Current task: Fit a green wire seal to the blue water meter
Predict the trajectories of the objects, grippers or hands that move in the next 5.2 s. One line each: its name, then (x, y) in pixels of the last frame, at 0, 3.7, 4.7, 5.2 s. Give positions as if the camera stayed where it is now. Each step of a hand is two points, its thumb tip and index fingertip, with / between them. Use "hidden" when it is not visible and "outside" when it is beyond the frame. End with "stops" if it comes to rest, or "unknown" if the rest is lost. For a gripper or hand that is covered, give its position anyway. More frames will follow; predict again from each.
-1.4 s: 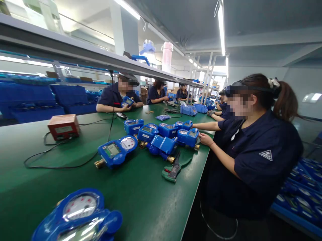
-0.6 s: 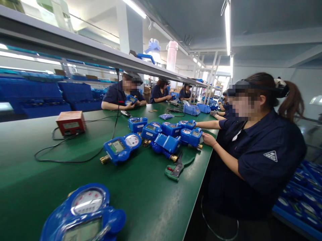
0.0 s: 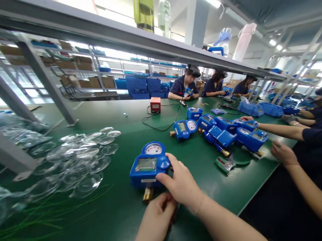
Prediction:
blue water meter: (150, 167) (129, 181) stops
right hand: (160, 177)/(166, 155) (241, 168)/(228, 170) outside/(19, 189) outside/(7, 238)

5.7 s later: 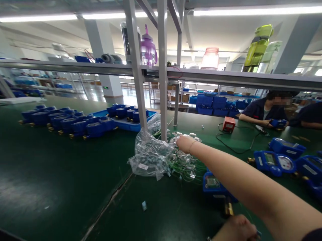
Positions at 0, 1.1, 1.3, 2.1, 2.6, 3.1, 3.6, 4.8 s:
green wire seal: (258, 234) (253, 208) (252, 204) (253, 217) (254, 216) (247, 212) (243, 204) (241, 200)
right hand: (178, 149)/(178, 145) outside unknown

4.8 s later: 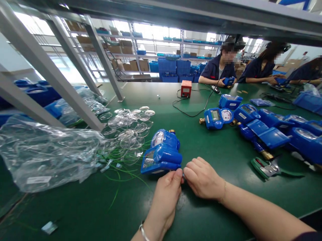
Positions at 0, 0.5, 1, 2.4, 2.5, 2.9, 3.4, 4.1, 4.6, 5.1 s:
blue water meter: (162, 155) (162, 155) (160, 155) (189, 147) stops
green wire seal: (183, 175) (181, 169) hidden (211, 149) stops
green wire seal: hidden hidden hidden (138, 174) (150, 176) (196, 184) (240, 204) (208, 169) (204, 171) (204, 171)
left hand: (181, 169)/(182, 182) (181, 167)/(183, 179) (141, 169)/(146, 159) (133, 148)/(130, 137) unknown
right hand: (186, 178)/(188, 181) (184, 168)/(186, 177) (169, 177)/(175, 149) (228, 185)/(222, 172) (208, 204)/(202, 184) (207, 191)/(203, 184) (240, 173)/(232, 167) (216, 180)/(209, 173) (211, 179)/(205, 172) (212, 179)/(205, 173)

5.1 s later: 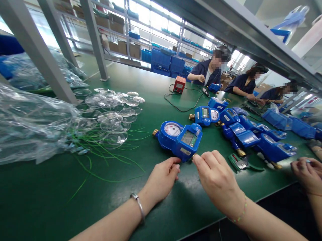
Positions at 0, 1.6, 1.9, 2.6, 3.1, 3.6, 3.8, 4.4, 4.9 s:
green wire seal: (192, 159) (178, 165) (200, 175) (193, 175) (193, 175) (192, 176) (191, 176) (190, 176) (188, 176)
left hand: (180, 165)/(182, 160) (168, 181)/(169, 192) (177, 192)/(176, 204) (182, 177)/(180, 183) (183, 178)/(183, 184) (181, 180)/(182, 186) (184, 179)/(185, 187) (186, 177)/(188, 185) (190, 175)/(184, 169)
right hand: (199, 166)/(193, 160) (204, 176)/(197, 168) (202, 167)/(199, 169) (198, 176)/(196, 170) (197, 178)/(196, 171) (195, 181)/(195, 172) (193, 182)/(192, 173) (192, 181)/(193, 170) (189, 184)/(192, 168)

